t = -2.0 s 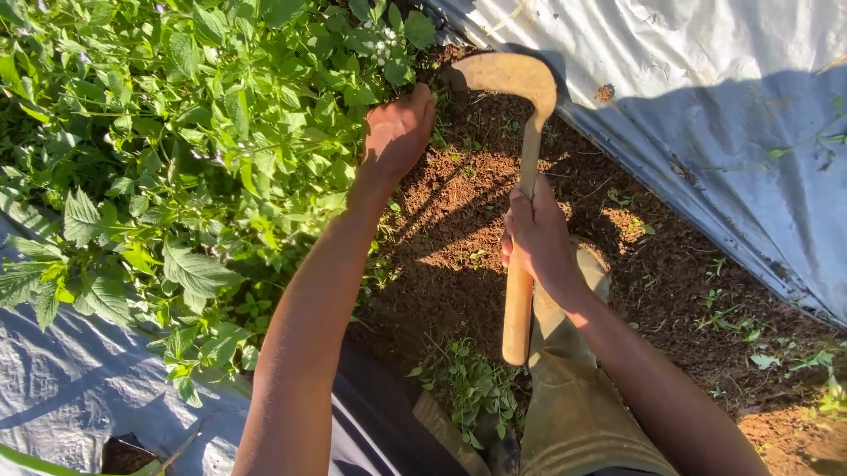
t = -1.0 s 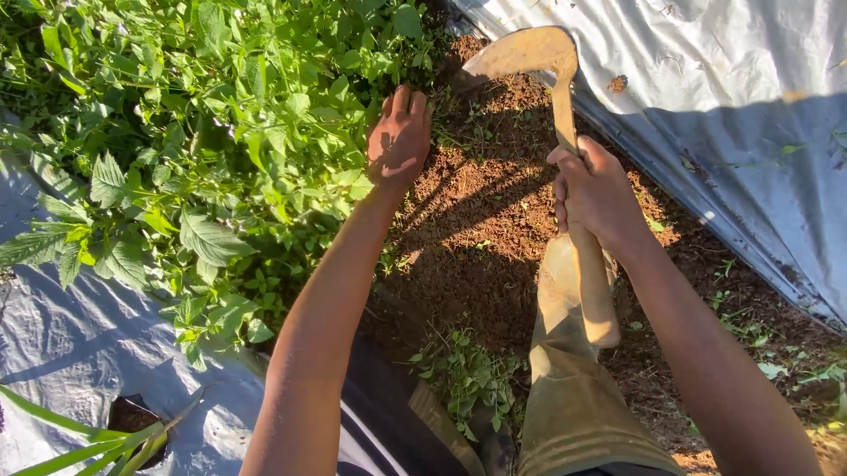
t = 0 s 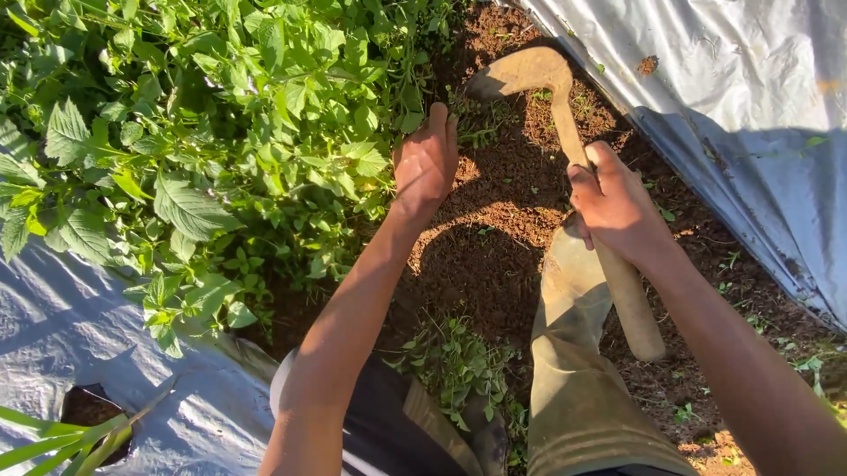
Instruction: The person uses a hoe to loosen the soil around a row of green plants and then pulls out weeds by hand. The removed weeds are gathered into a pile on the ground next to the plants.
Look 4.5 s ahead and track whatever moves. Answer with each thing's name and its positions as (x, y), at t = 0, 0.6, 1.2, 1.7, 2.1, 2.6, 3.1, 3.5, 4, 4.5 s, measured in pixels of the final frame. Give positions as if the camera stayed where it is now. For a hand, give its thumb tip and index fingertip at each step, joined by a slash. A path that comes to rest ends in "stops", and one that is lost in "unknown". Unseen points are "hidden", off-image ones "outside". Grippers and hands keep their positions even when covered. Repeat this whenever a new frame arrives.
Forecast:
curved hand hoe with wooden handle: (572, 145) (567, 154) (570, 159) (617, 164) (589, 195) (586, 195) (584, 194) (583, 193) (583, 181) (597, 181)
weed with white flowers: outside outside outside outside outside (408, 130) (444, 173) (440, 152) (475, 155) (478, 156)
left hand: (456, 118)/(435, 114) (466, 152)/(464, 159) (469, 169)/(460, 156) (423, 170)/(421, 142) (407, 143)/(415, 120) (453, 187)/(452, 174) (487, 244)/(474, 208) (469, 205)/(465, 193) (486, 193)/(485, 187) (482, 194)/(482, 187)
right hand: (570, 171)/(571, 175) (574, 181)/(574, 174) (579, 188)/(572, 185) (619, 205)/(629, 207) (590, 221)/(602, 194) (589, 220)/(604, 186) (586, 222)/(604, 187) (588, 221)/(603, 185) (593, 208)/(589, 200) (600, 207)/(599, 205)

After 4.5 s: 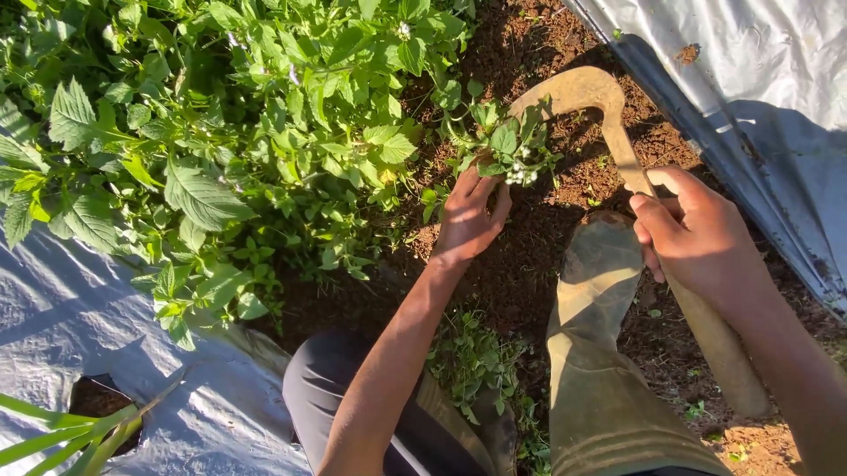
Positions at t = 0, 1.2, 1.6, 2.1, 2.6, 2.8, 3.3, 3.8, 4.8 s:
curved hand hoe with wooden handle: (633, 175) (681, 180) (694, 216) (703, 191) (757, 169) (776, 175) (777, 171) (735, 285) (591, 142)
weed with white flowers: (510, 145) (505, 154) (511, 146) (539, 159) (539, 159) (554, 153) (526, 164) (459, 338) (468, 324)
left hand: (504, 185)/(505, 177) (488, 202)/(479, 169) (477, 185)/(483, 167) (444, 166)/(439, 147) (577, 190)/(536, 112) (567, 161)/(534, 108) (523, 158)/(514, 133) (469, 319)/(452, 269) (474, 90)/(464, 61)
right hand: (635, 202)/(632, 200) (679, 222)/(687, 195) (693, 241)/(678, 235) (694, 229)/(694, 215) (735, 197)/(741, 187) (759, 200)/(763, 190) (754, 210)/(754, 195) (729, 202)/(719, 234) (569, 160)/(574, 166)

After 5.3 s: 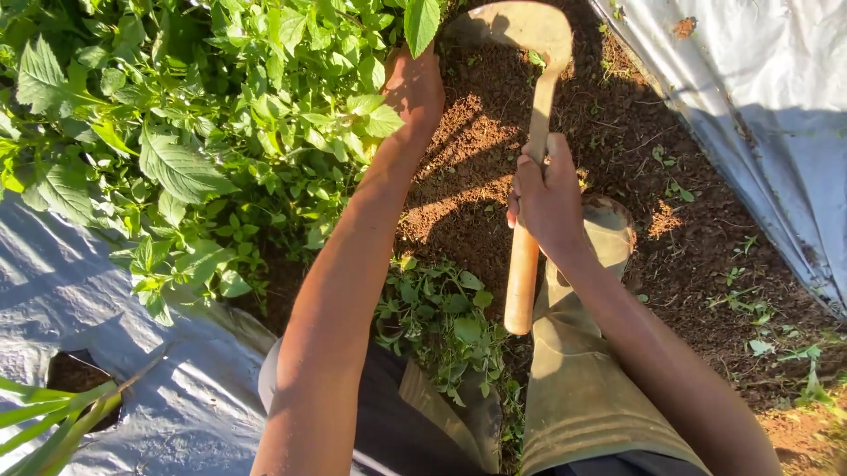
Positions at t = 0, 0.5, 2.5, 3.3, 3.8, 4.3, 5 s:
curved hand hoe with wooden handle: (539, 132) (565, 133) (517, 110) (496, 127) (494, 137) (519, 147) (504, 158)
bunch of thin-stemmed weeds: hidden hidden (325, 81) (318, 69) (321, 81) (342, 107) (317, 125)
left hand: (398, 76)/(395, 68) (432, 69)/(428, 84) (353, 104)/(352, 82) (337, 97)/(364, 83) (376, 107)/(388, 87) (391, 97)/(386, 94) (384, 125)/(378, 107)
right hand: (529, 155)/(531, 160) (546, 162)/(548, 166) (503, 139)/(497, 138) (482, 158)/(483, 162) (481, 164)/(487, 172) (505, 168)/(502, 172) (498, 180)/(492, 176)

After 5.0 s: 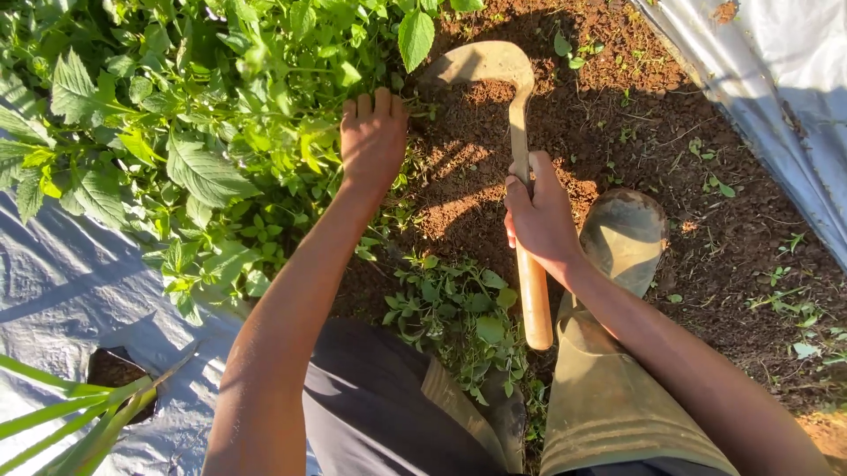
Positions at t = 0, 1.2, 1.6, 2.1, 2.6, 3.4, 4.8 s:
curved hand hoe with wooden handle: (520, 156) (490, 157) (482, 169) (490, 175) (484, 182) (504, 137) (474, 171)
bunch of thin-stemmed weeds: (331, 126) (331, 151) (329, 158) (329, 166) (336, 173) (335, 183) (320, 222)
left hand: (398, 124)/(391, 105) (394, 129)/(394, 106) (394, 132)/(394, 115) (389, 137)/(394, 125) (398, 143)/(401, 121) (396, 146)/(397, 132) (372, 166)/(387, 191)
right hand: (514, 179)/(508, 174) (479, 189)/(485, 178) (471, 185)/(469, 178) (489, 191)/(479, 185) (479, 198)/(481, 183) (485, 170)/(478, 161) (466, 210)/(462, 194)

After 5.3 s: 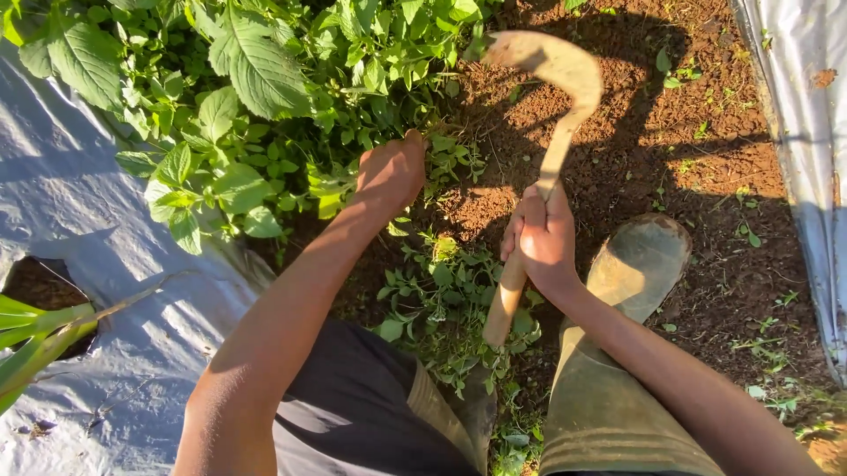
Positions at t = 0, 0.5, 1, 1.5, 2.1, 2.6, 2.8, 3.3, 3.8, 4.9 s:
curved hand hoe with wooden handle: (555, 159) (533, 178) (510, 217) (676, 106) (629, 144) (629, 132) (594, 168) (636, 143) (672, 136) (628, 148)
bunch of thin-stemmed weeds: (341, 182) (330, 194) (317, 223) (339, 217) stops
small tuft of weeds: hidden hidden hidden (448, 119) (449, 133) (439, 140) (440, 148) (444, 144) (450, 142) (432, 231)
left hand: (418, 144)/(414, 160) (396, 166)/(398, 157) (379, 193)/(380, 192) (487, 132)/(455, 118) (436, 148)/(431, 149) (463, 162)/(457, 166) (454, 171)/(454, 178) (466, 158)/(461, 147) (464, 167)/(466, 147) (450, 277)/(460, 255)
right hand: (522, 195)/(508, 198) (517, 208)/(500, 208) (505, 232)/(493, 224) (656, 118)/(649, 138) (623, 154)/(617, 174) (613, 153)/(613, 161) (594, 184)/(593, 193) (623, 151)/(633, 175) (655, 143)/(654, 177) (616, 171)/(628, 179)

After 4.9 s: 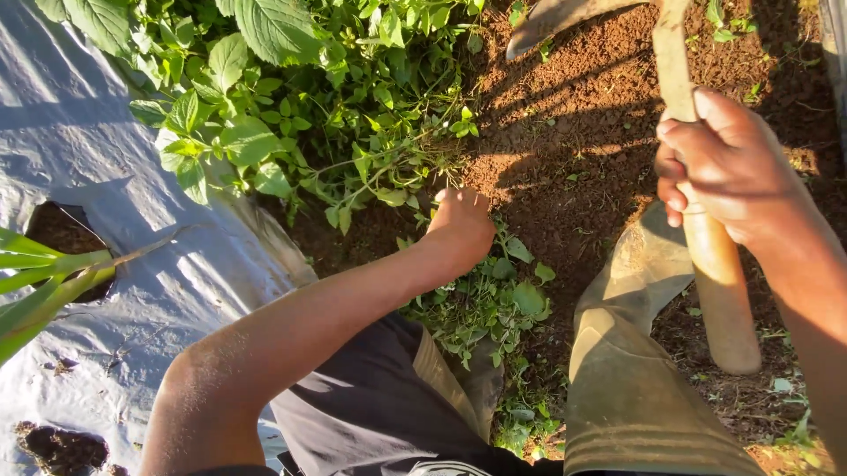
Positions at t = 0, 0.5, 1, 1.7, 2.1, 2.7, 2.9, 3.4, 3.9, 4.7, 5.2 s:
curved hand hoe with wooden handle: (678, 99) (592, 103) (573, 110) (568, 101) (575, 113) (597, 122) (601, 106) (646, 91) (685, 95) (711, 112) (637, 120)
small tuft of weeds: (453, 193) (458, 210) hidden hidden hidden hidden hidden hidden hidden hidden hidden
handful of leafy green weeds: (417, 93) (417, 93) (426, 83) (421, 94) (421, 106) (405, 125) (411, 130) (455, 196) (471, 244) (467, 275) (467, 275)
left hand: (468, 244)/(480, 222) (458, 112)/(448, 74) (456, 123)/(445, 107) (440, 135)/(445, 128) (441, 139)/(446, 140) (428, 176)/(433, 173) (433, 180)/(442, 178) (538, 266)/(535, 235) (494, 254)/(474, 192) (521, 177)/(537, 144) (459, 102)/(456, 122)
right hand: (660, 126)/(674, 136) (584, 134)/(574, 128) (571, 134)/(570, 139) (581, 128)/(577, 129) (592, 142)/(584, 136) (602, 143)/(592, 123) (595, 127)/(603, 124) (637, 112)/(670, 133) (671, 105)/(686, 126) (694, 126)/(706, 147) (632, 132)/(630, 133)

